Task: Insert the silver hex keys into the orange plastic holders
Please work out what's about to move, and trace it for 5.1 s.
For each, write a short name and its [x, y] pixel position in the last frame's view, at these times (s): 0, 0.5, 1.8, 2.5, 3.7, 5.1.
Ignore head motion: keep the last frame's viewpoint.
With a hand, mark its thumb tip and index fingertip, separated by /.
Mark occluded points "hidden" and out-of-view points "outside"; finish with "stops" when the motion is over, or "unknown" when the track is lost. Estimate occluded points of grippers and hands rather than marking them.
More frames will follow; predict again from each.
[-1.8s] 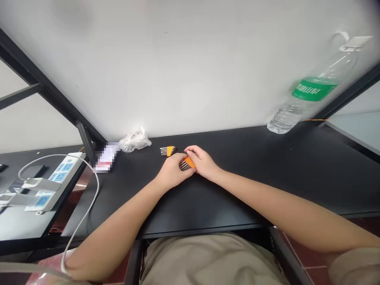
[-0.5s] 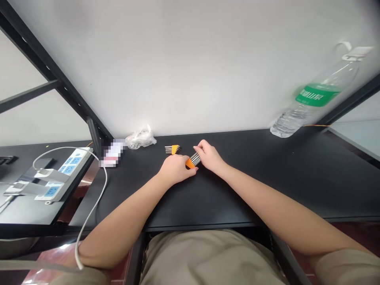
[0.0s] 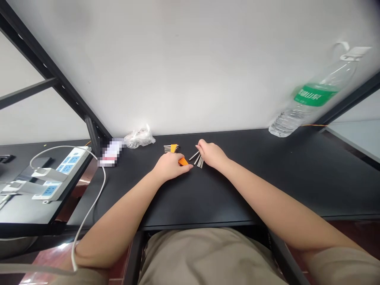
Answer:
bunch of silver hex keys: [198, 159] [200, 159] [195, 164] stops
left hand: [192, 166]/[181, 168] [192, 167]/[182, 167] [187, 167]/[185, 157] [189, 163]/[185, 153] [189, 164]/[185, 151] [193, 168]/[190, 154]
right hand: [198, 146]/[200, 150] [200, 148]/[203, 150] [204, 159]/[203, 160] [204, 150]/[198, 152] [205, 161]/[204, 162] [202, 155]/[196, 159]

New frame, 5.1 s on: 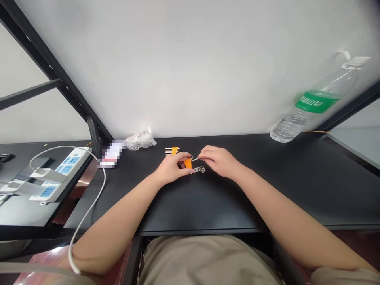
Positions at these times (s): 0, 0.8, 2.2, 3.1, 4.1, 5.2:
silver hex key: hidden hidden hidden [196, 170] [194, 160] hidden
right hand: [205, 158]/[198, 162] [197, 163]/[194, 163] [204, 157]/[198, 160] [206, 167]/[204, 170] [203, 160]/[200, 163] [207, 167]/[206, 170]

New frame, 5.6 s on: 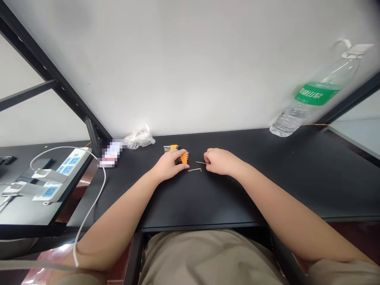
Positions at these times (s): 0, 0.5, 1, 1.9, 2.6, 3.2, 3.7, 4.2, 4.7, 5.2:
silver hex key: [201, 162] [196, 161] [191, 161] [190, 161] hidden hidden hidden hidden hidden hidden
right hand: [210, 166]/[210, 166] [205, 167]/[205, 166] [201, 162]/[200, 167] [196, 161]/[193, 165] [203, 167]/[201, 171] [206, 170]/[205, 171] [201, 167]/[202, 169] [195, 164]/[194, 169] [194, 162]/[195, 166] [204, 172]/[205, 173]

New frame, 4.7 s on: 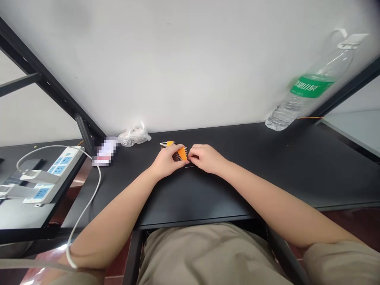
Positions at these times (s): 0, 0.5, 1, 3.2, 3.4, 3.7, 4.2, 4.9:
orange plastic hex key holder: [182, 154] [179, 154] [180, 153] [182, 156] [182, 156] [187, 151] [197, 130] [197, 130]
orange plastic hex key holder: [170, 143] [170, 143] [170, 143] [165, 140] [167, 140] [169, 143] [175, 146] [176, 153]
bunch of silver hex keys: [191, 166] [191, 166] [191, 166] [191, 166] [191, 166] [181, 155] [191, 132] [191, 132]
bunch of silver hex keys: [164, 145] [164, 145] [164, 145] hidden hidden hidden [169, 147] [177, 147]
silver hex key: [190, 166] [192, 164] [188, 159] hidden hidden hidden hidden hidden
left hand: [188, 162]/[187, 151] [184, 162]/[183, 149] [184, 162]/[183, 149] [171, 151]/[173, 140] [167, 152]/[169, 136] [169, 153]/[171, 139] [178, 155]/[179, 143] [182, 160]/[174, 156]
right hand: [191, 158]/[192, 162] [201, 168]/[202, 169] [199, 162]/[197, 163] unknown

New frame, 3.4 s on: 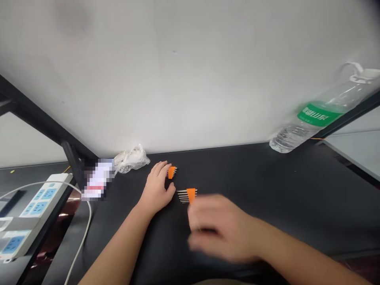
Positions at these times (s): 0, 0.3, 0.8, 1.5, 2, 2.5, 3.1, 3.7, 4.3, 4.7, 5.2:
orange plastic hex key holder: [191, 195] [193, 186] [208, 169] stops
orange plastic hex key holder: [171, 172] [172, 174] [181, 184] [182, 191] [177, 185] [173, 183] [171, 180] [167, 177] [172, 181] [174, 183] [182, 189]
bunch of silver hex keys: [183, 196] [186, 189] [200, 168] stops
bunch of silver hex keys: hidden hidden [175, 189] [184, 187] [191, 185] [189, 194] [191, 198] [187, 194] stops
silver hex key: hidden hidden hidden hidden hidden hidden hidden [186, 181] [187, 176] [185, 174] [179, 173]
left hand: [170, 184]/[173, 166] [172, 184]/[174, 167] [184, 193]/[185, 178] [189, 197]/[179, 192] [183, 191]/[176, 184] [181, 187]/[174, 180] [179, 184]/[171, 176] [171, 185]/[169, 170] [176, 187]/[174, 171] [179, 189]/[177, 172] [186, 197]/[186, 174]
right hand: [190, 225]/[187, 223] [198, 193]/[190, 194] [187, 192]/[180, 175] [182, 175]/[180, 177] [189, 169]/[184, 171] [187, 180]/[184, 178] [199, 191]/[188, 188] [197, 180]/[189, 177] [197, 175]/[197, 177] [196, 173]/[192, 178] [192, 182]/[180, 182]

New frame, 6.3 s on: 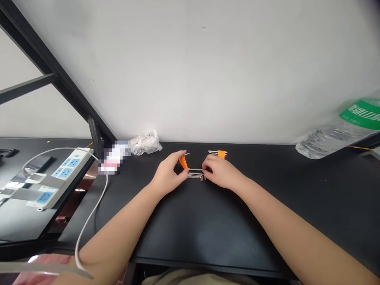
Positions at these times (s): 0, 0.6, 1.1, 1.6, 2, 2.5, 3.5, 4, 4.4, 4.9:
orange plastic hex key holder: [183, 162] [185, 165] [186, 168] [189, 170] [185, 166] [181, 157] [186, 170] [190, 173] [186, 166] [189, 171]
silver hex key: [196, 169] [194, 160] [194, 163] [194, 166] hidden hidden hidden hidden hidden hidden
silver hex key: hidden hidden hidden hidden [196, 173] [197, 172] [193, 165] [195, 167] [192, 161] hidden
left hand: [187, 169]/[187, 153] [187, 172]/[190, 155] [188, 176]/[192, 159] [190, 177]/[195, 164] [188, 173]/[192, 162] [182, 164]/[186, 149] [187, 175]/[195, 159] [190, 176]/[199, 164] [190, 172]/[194, 156] [192, 177]/[198, 159]
right hand: [207, 172]/[207, 173] [206, 162]/[202, 164] [205, 165]/[196, 166] [201, 172]/[197, 169] [206, 173]/[205, 174] [209, 175]/[209, 176] [204, 168]/[205, 174] [199, 169]/[198, 175] [199, 168]/[199, 172] [198, 171]/[192, 164]

